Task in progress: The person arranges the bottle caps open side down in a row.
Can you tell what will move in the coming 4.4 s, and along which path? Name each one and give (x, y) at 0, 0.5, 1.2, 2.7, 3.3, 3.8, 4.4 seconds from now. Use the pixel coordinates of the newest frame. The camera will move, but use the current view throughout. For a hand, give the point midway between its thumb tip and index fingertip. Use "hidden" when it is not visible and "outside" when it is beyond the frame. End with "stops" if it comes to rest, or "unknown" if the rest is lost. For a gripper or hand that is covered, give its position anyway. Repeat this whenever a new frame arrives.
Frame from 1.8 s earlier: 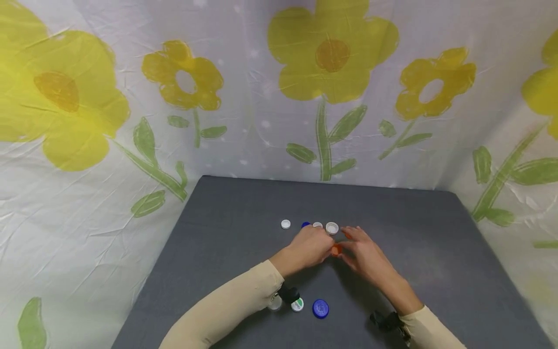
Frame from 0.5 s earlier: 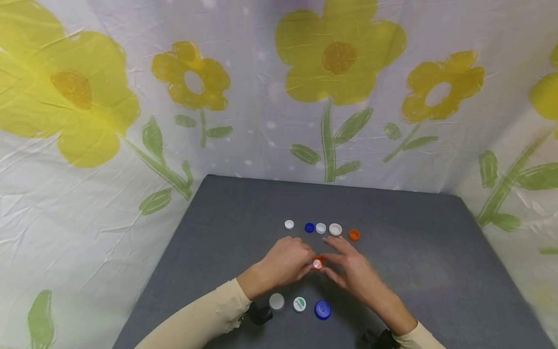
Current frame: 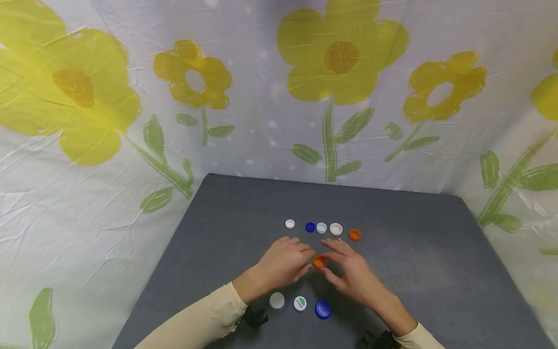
orange bottle cap: (319, 262) (319, 263) (315, 258) (337, 277) (352, 300) (352, 312) (353, 314)
left hand: (306, 261) (309, 259) (306, 262) (328, 276) (339, 299) (340, 308) (340, 310)
right hand: (316, 263) (315, 263) (317, 258) (332, 276) (348, 300) (346, 312) (344, 313)

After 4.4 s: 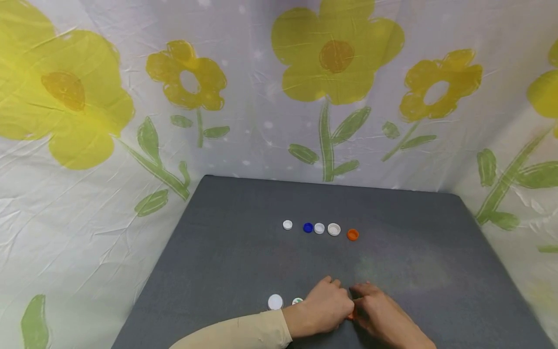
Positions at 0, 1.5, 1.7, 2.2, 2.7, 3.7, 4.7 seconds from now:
left hand: (338, 311) (280, 244) (276, 236) (273, 225) (275, 223) (277, 226) (278, 228)
right hand: (343, 314) (319, 242) (309, 237) (296, 219) (291, 221) (286, 228) (286, 227)

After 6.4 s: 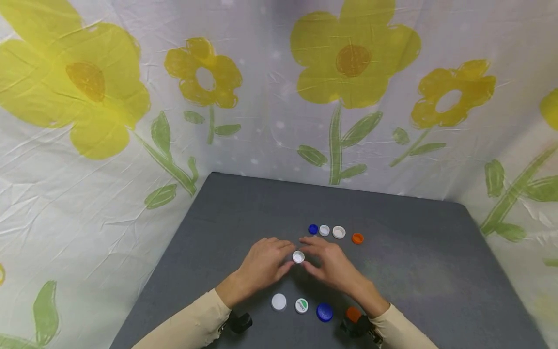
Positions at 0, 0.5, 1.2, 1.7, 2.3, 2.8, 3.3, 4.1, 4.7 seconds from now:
small white printed bottle cap: (298, 257) (301, 257) (299, 251) (300, 251) (289, 257) (283, 267) (282, 269) stops
left hand: (290, 255) (292, 257) (291, 254) (292, 251) (282, 258) (274, 270) (272, 270) (276, 255) (291, 231)
right hand: (295, 256) (296, 257) (298, 253) (297, 251) (288, 257) (282, 269) (283, 272) (300, 252) (312, 228)

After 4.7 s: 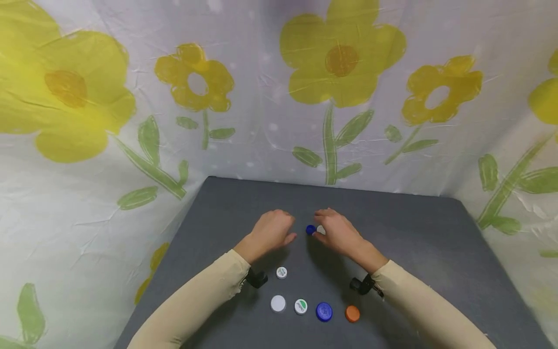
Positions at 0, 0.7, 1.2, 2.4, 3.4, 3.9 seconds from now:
small blue bottle cap: (310, 230) (310, 230) (310, 229) (311, 231) (306, 257) (309, 260)
left hand: (287, 231) (296, 228) (299, 232) (301, 233) (297, 258) (299, 260)
right hand: (308, 227) (309, 226) (310, 230) (309, 232) (304, 256) (305, 260)

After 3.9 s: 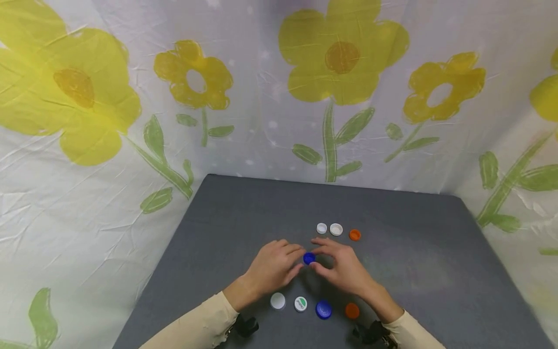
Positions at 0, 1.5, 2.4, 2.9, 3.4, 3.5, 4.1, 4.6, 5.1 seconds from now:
small blue bottle cap: (310, 259) (307, 255) (301, 270) stops
left hand: (299, 259) (297, 256) (291, 271) (291, 272) (289, 260) (291, 255) (304, 231) (309, 225) (311, 229)
right hand: (306, 259) (303, 255) (298, 269) (300, 274) (309, 256) (313, 251) (321, 230) stops

